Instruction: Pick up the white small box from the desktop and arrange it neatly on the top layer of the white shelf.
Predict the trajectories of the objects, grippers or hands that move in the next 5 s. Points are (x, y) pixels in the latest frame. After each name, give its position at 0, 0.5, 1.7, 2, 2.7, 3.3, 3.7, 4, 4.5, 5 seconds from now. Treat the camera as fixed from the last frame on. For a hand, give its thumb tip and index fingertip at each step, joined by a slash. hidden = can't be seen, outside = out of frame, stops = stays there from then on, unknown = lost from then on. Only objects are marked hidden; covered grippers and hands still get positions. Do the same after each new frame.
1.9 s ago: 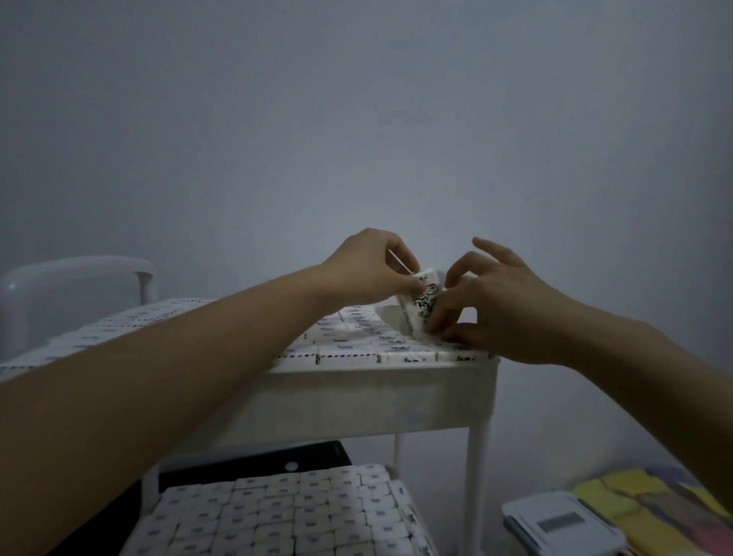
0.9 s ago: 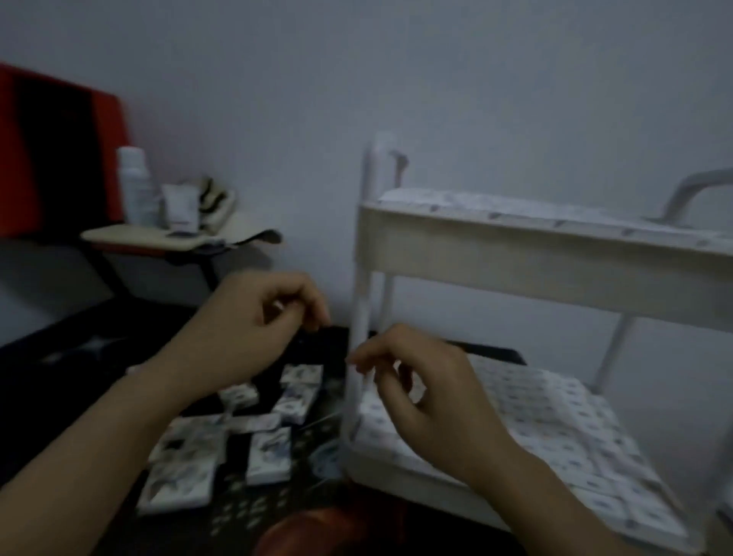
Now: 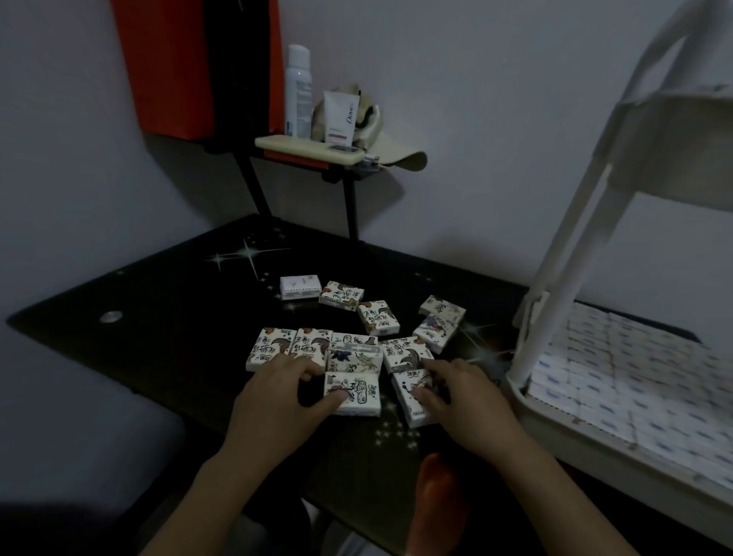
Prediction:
small white box with line drawing: (353, 393) (365, 409) outside outside outside hidden hidden hidden hidden hidden
small white box with blue figure: (415, 397) (426, 419) hidden outside outside hidden hidden hidden hidden hidden
small white box with brown pattern: (407, 353) (407, 353) (407, 353) (407, 353) (407, 353) (407, 353) (407, 353) (407, 353) (407, 353) (413, 374)
left hand: (349, 389)/(327, 367) (376, 436)/(392, 361) unknown
right hand: (411, 381)/(418, 348) (418, 410)/(421, 375) unknown

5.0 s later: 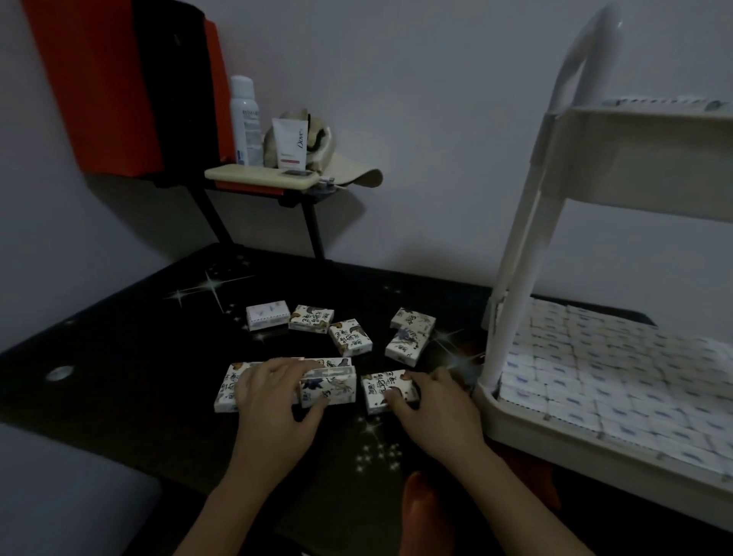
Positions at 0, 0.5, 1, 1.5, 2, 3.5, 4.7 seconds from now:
small white box with blue flower: (329, 387) (335, 380) (462, 348) outside outside hidden hidden
small white box with brown pattern: (389, 391) (401, 402) (561, 397) outside outside hidden hidden
left hand: (326, 396)/(318, 368) (322, 379)/(328, 336) (444, 334)/(461, 298) outside outside outside (354, 390)/(355, 388)
right hand: (387, 381)/(404, 359) (406, 398)/(420, 377) (570, 409)/(555, 335) outside outside outside (391, 376)/(403, 337)

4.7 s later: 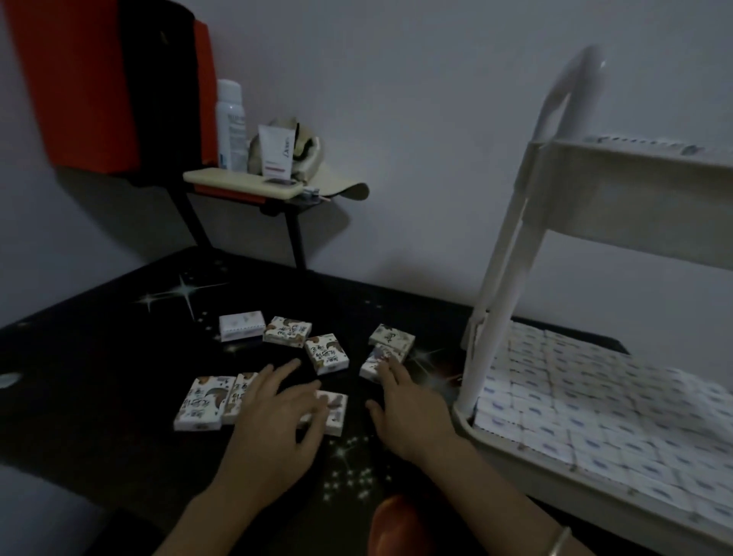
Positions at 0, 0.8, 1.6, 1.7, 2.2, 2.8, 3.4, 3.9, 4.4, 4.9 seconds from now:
small white box with purple figure: (326, 412) (329, 427) (355, 394) (403, 374) outside outside outside outside hidden hidden
small white box with blue figure: (377, 365) (367, 399) (435, 397) (482, 391) outside outside outside hidden hidden hidden
left hand: (326, 410)/(328, 407) (337, 426)/(325, 381) (353, 378)/(371, 342) (399, 359)/(412, 320) outside outside outside outside outside (565, 140)/(567, 161)
right hand: (366, 395)/(380, 355) (358, 407)/(371, 379) (430, 399)/(439, 368) (482, 391)/(480, 329) outside outside outside outside outside (671, 102)/(635, 172)

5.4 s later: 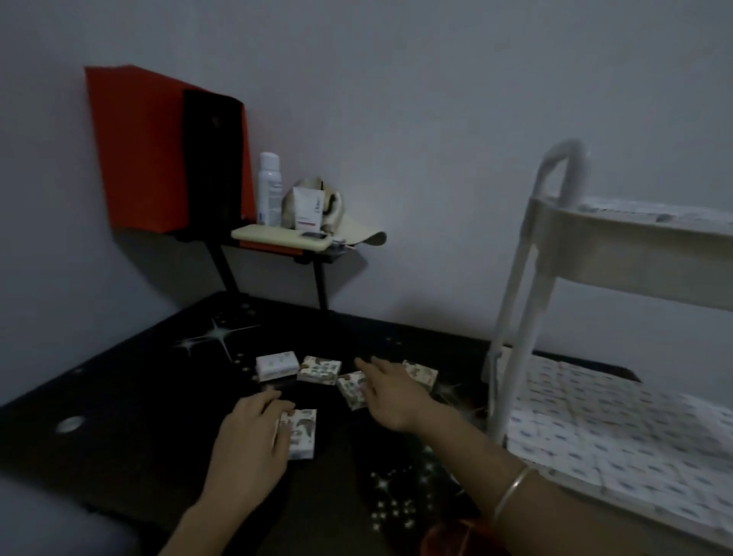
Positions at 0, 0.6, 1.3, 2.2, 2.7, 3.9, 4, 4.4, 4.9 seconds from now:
small white box with brown pattern: hidden (261, 428) (398, 365) outside outside outside outside hidden hidden
small white box with brown pattern: (353, 390) (359, 399) (455, 340) outside outside outside outside hidden hidden
left hand: (287, 421)/(293, 400) (277, 423)/(251, 404) (371, 367)/(385, 325) outside outside outside outside outside (426, 315)/(450, 316)
right hand: (362, 383)/(359, 359) (356, 408)/(373, 393) (463, 347)/(459, 308) outside outside outside outside outside (533, 315)/(532, 340)

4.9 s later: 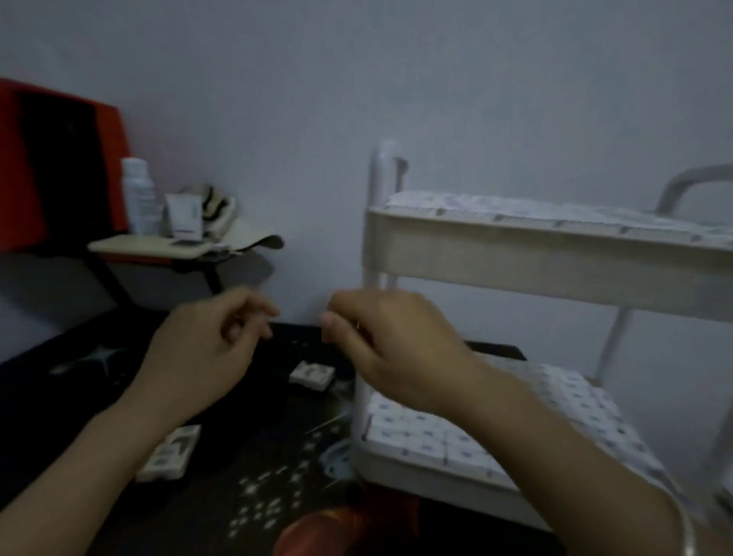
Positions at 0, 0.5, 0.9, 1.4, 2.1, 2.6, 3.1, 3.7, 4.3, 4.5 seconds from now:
small white box with brown pattern: (170, 453) (170, 453) (166, 453) (170, 442) (285, 334) (576, 140) (617, 148) (639, 183) hidden hidden
small white box with blue flower: (312, 375) (312, 375) (269, 409) (271, 428) (375, 369) (625, 268) (683, 198) (690, 229) (700, 153) (705, 173)
left hand: (261, 317)/(279, 316) (172, 433)/(170, 406) (181, 457)/(193, 415) (183, 463)/(177, 398) (277, 380)/(299, 327) (573, 137)/(566, 125) (619, 142)/(612, 137) (653, 178)/(644, 169) (625, 203)/(624, 205) (631, 187)/(632, 195)
right hand: (322, 310)/(338, 333) (278, 397)/(305, 364) (266, 391)/(274, 373) (258, 426)/(265, 403) (362, 357)/(357, 322) (660, 242)/(642, 227) (653, 161)/(649, 176) (655, 203)/(641, 212) (702, 117)/(677, 127) (707, 134)/(707, 131)

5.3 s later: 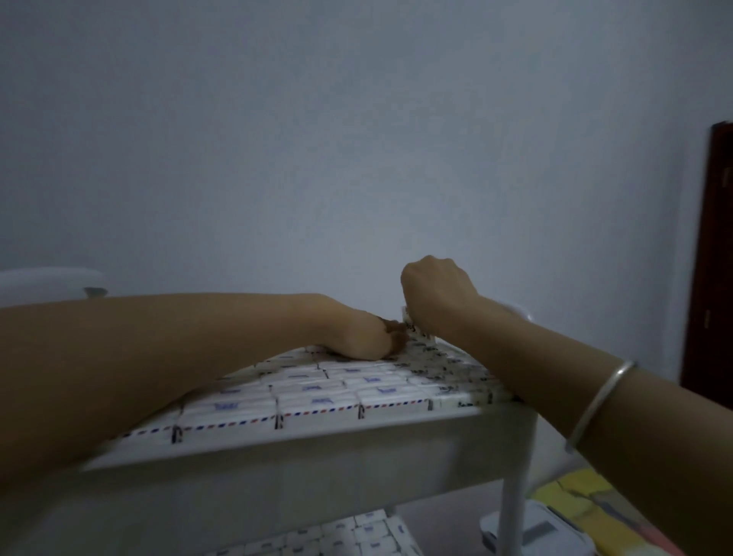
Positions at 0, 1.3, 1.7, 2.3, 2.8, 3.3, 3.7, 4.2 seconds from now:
small white box with barcode: hidden hidden hidden hidden hidden hidden (362, 254) (407, 321)
small white box with brown pattern: outside outside outside outside hidden outside (476, 285) (447, 315)

